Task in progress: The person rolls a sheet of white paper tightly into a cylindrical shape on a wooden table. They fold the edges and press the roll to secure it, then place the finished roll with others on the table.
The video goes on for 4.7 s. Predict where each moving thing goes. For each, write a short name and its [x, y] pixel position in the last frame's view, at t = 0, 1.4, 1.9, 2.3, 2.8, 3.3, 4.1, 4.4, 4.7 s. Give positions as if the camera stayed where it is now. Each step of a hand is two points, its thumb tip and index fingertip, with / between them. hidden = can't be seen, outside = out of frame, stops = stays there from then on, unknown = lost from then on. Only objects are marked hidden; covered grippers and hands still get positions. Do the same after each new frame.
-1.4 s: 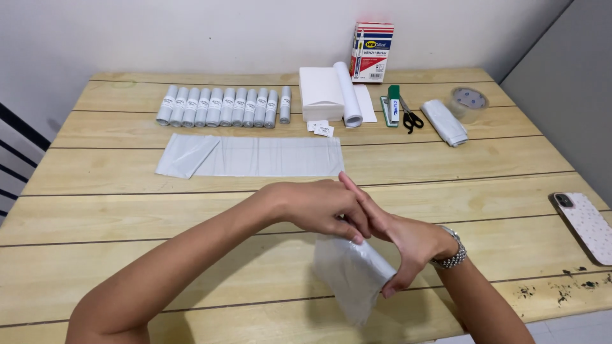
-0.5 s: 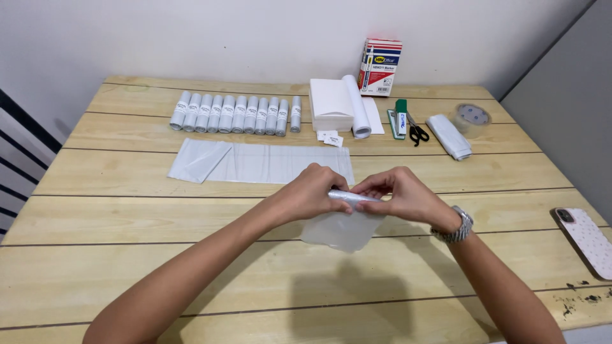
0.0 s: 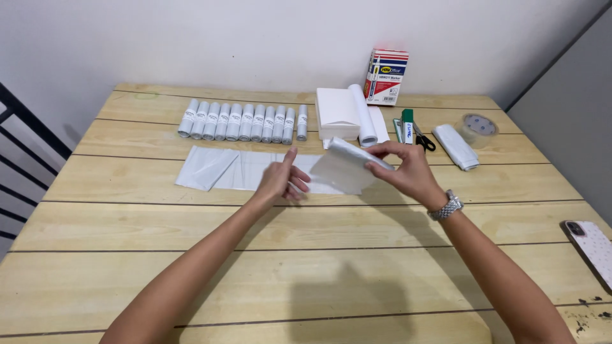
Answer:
rolled white plastic sheet: [356, 159] [337, 223] [334, 222] [334, 221] [334, 224] [333, 223] [336, 220] stops
left hand: [294, 147]/[309, 181] [324, 229]/[330, 221] [321, 236]/[333, 228] [325, 234]/[325, 225] [316, 234]/[331, 232] [321, 235]/[323, 227] [318, 223]/[329, 220] [327, 231]/[331, 221] [324, 226]/[324, 218]
right hand: [367, 167]/[365, 150] [351, 234]/[349, 226] [347, 229]/[345, 224] [349, 233]/[350, 228] [352, 228]/[350, 224] [344, 233]/[344, 228] [352, 221]/[350, 217] [338, 229]/[339, 224] [348, 224]/[350, 220]

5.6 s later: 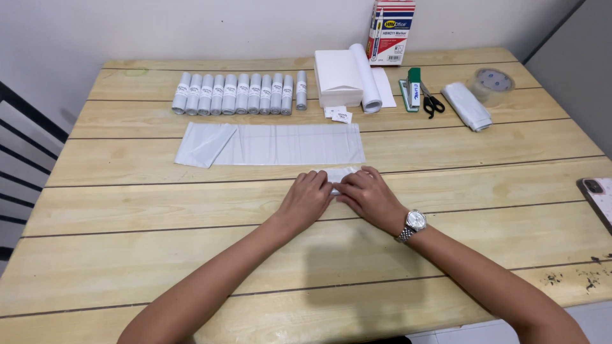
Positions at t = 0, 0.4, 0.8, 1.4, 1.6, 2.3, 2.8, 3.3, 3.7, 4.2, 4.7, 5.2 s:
rolled white plastic sheet: [336, 185] [336, 187] [339, 190] [335, 190] [333, 185] [338, 203] [348, 220] [357, 209] [360, 209] [361, 209] [362, 219] [348, 194]
left hand: [331, 196]/[329, 189] [322, 197]/[324, 189] [318, 198]/[332, 191] [324, 199]/[323, 189] [328, 201]/[326, 186] [334, 183]/[333, 182] [345, 194]/[346, 194] [350, 200]/[343, 198] [353, 201]/[345, 199] [351, 203]/[345, 201] [357, 209]/[363, 203] [343, 188]/[340, 182]
right hand: [338, 197]/[338, 190] [350, 195]/[352, 189] [353, 194]/[352, 189] [349, 197]/[350, 191] [347, 199]/[348, 193] [349, 224]/[342, 187] [359, 267]/[342, 173] [360, 258]/[362, 172] [363, 260]/[371, 173] [364, 260]/[376, 177] [354, 273]/[371, 179] [356, 211]/[357, 161]

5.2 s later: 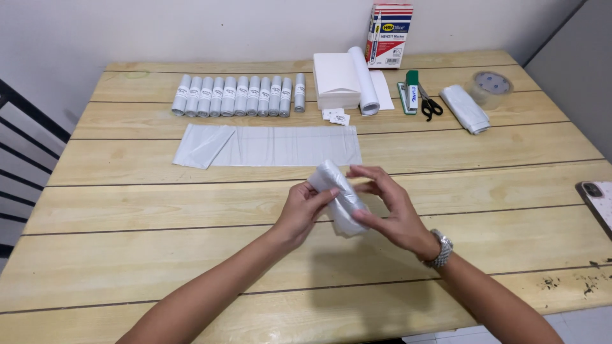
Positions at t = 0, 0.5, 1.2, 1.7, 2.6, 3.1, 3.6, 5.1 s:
rolled white plastic sheet: [342, 197] [344, 200] [346, 200] [352, 176] [339, 204] [341, 208] [343, 209] [352, 204]
left hand: [338, 191]/[336, 185] [336, 194]/[336, 179] [334, 196]/[334, 180] [313, 188]/[308, 165] [338, 186]/[347, 181] [332, 213]/[334, 205] [325, 210]/[337, 201] [352, 191]/[353, 192]
right hand: [349, 214]/[351, 164] [350, 203]/[341, 185] [350, 202]/[345, 186] [360, 184]/[357, 166] [345, 206]/[342, 201] [349, 215]/[343, 204] [352, 207]/[347, 202] [362, 248]/[363, 160]

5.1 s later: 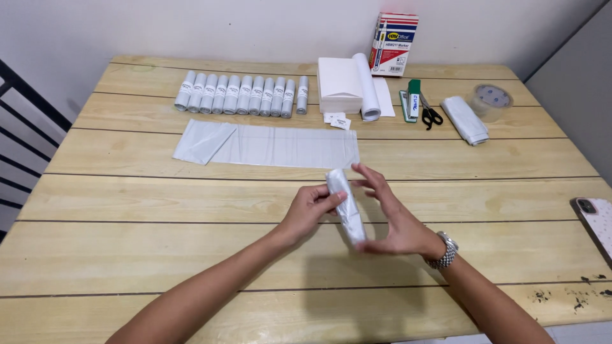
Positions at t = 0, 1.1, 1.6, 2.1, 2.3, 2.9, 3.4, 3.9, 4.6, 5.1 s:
rolled white plastic sheet: [346, 207] [373, 207] [383, 198] [382, 199] [384, 201] [382, 197] [378, 186] [371, 186] [368, 199] [370, 202]
left hand: [347, 194]/[348, 196] [376, 206]/[368, 191] [387, 189]/[382, 190] [391, 188]/[380, 187] [393, 191]/[381, 182] [393, 192]/[388, 178] [381, 178]/[376, 170] [367, 166]/[366, 163] [353, 193]/[356, 174] [361, 208]/[361, 194]
right hand: [354, 251]/[359, 164] [352, 240]/[392, 175] [367, 227]/[399, 171] [361, 228]/[404, 168] [358, 231]/[416, 170] [381, 239]/[422, 162] [370, 202]/[366, 198] [374, 204]/[362, 195] [373, 220]/[353, 200] [382, 222]/[364, 219]

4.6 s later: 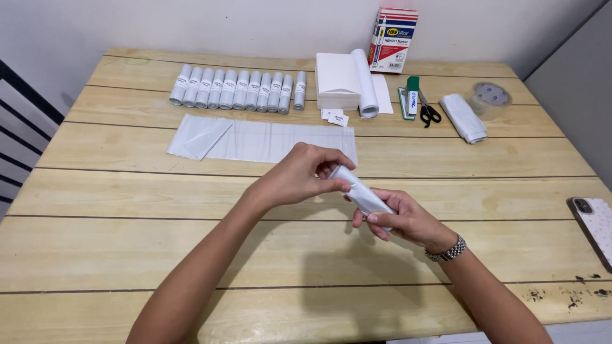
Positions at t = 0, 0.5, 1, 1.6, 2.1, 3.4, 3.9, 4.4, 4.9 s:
rolled white plastic sheet: [363, 196] [366, 199] [387, 250] [374, 193] [372, 194] [385, 194] [384, 202] [383, 199] [373, 193]
left hand: [348, 190]/[351, 170] [356, 205]/[356, 192] [382, 255]/[394, 243] [378, 233]/[404, 167] [370, 230]/[398, 165] [404, 246]/[387, 148] [392, 246]/[398, 160] [386, 241]/[400, 162] [370, 228]/[384, 161]
right hand: [368, 218]/[349, 197] [378, 220]/[359, 216] [386, 226]/[367, 220] [379, 192]/[369, 187] [368, 190]/[368, 181] [392, 188]/[367, 200] [386, 196]/[370, 203] [375, 199]/[367, 203] [372, 189]/[362, 196]

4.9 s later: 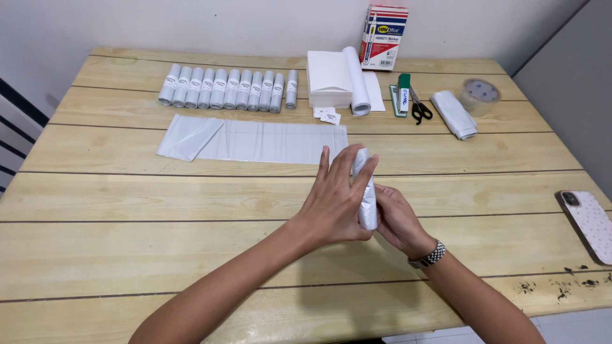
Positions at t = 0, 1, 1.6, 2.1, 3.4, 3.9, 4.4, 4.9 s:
rolled white plastic sheet: [366, 191] [359, 190] [350, 186] [348, 187] [389, 162] stops
left hand: [363, 226]/[376, 158] [357, 220]/[364, 154] [353, 172]/[345, 169] [346, 167]/[340, 166] [377, 154]/[365, 145] [340, 162]/[338, 151] [341, 163]/[342, 160] [336, 161]/[338, 159]
right hand: [365, 187]/[356, 194] [360, 189]/[349, 183] [350, 198]/[347, 188] [348, 198]/[345, 192] [408, 156]/[411, 152] [412, 148]/[416, 151] [393, 174]/[395, 172] [430, 155]/[428, 157]

